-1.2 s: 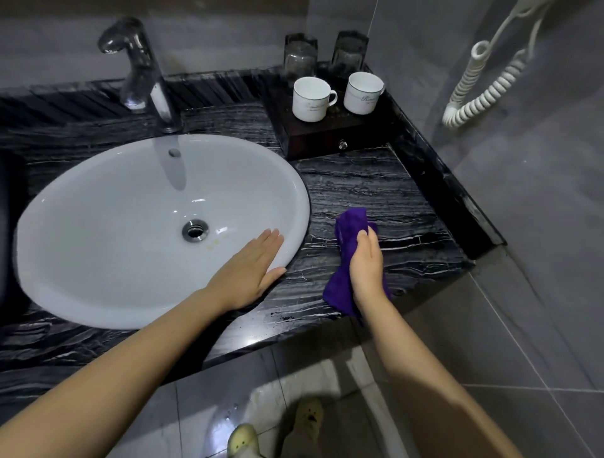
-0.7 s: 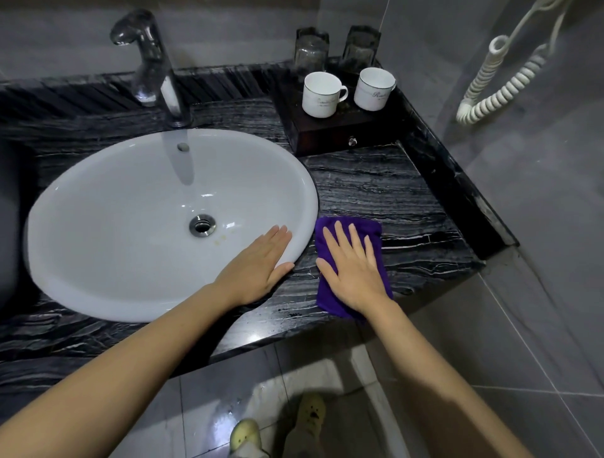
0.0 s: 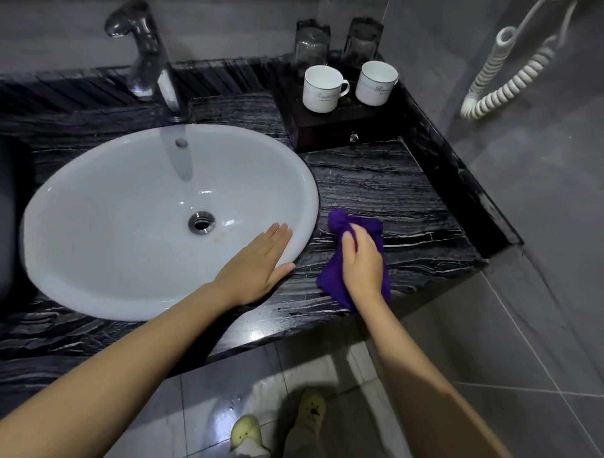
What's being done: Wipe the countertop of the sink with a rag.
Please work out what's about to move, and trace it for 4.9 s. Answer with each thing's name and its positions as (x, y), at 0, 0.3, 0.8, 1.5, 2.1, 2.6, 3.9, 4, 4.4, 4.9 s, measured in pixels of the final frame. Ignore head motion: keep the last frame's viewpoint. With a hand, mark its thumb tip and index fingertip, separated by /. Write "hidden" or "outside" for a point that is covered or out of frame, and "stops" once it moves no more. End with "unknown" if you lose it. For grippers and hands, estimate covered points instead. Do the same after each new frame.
purple rag: (352, 260) (333, 266) (337, 260) (350, 258) (374, 213) (368, 222) (335, 266) (344, 257) (286, 308) (162, 360)
left hand: (293, 264)/(287, 226) (290, 263)/(285, 229) (296, 274)/(286, 232) (293, 272)/(281, 234) (344, 193)/(356, 175) (308, 217)/(327, 198) (229, 289)/(213, 260) (228, 290)/(213, 262) (194, 310)/(175, 279) outside
right hand: (350, 233)/(349, 224) (316, 246)/(326, 223) (308, 250)/(324, 225) (344, 237)/(347, 210) (377, 220)/(371, 190) (360, 237)/(375, 223) (339, 259)/(339, 234) (349, 243)/(350, 218) (271, 318)/(279, 288) (141, 389)/(153, 343)

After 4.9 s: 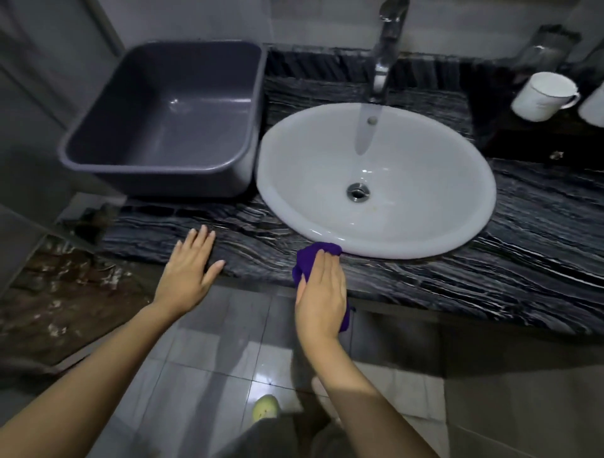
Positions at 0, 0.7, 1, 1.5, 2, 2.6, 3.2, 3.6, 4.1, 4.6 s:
purple rag: (319, 279) (213, 247) (212, 252) (187, 231) (199, 234) (193, 255) (205, 239) (208, 238) (200, 191) (214, 241)
left hand: (224, 262)/(209, 236) (197, 249)/(196, 223) (192, 241)/(194, 220) (160, 229)/(170, 213) (164, 249)/(173, 232) (153, 291)/(153, 281) (170, 267)/(153, 237) (169, 257)/(175, 251) (149, 179)/(156, 171) (173, 275)/(178, 265)
right hand: (298, 292)/(317, 263) (198, 249)/(203, 220) (205, 249)/(189, 202) (207, 200)/(211, 186) (237, 230)/(231, 216) (235, 273)/(226, 261) (239, 256)/(244, 228) (258, 257)/(253, 247) (247, 166)/(236, 170) (245, 266)/(252, 259)

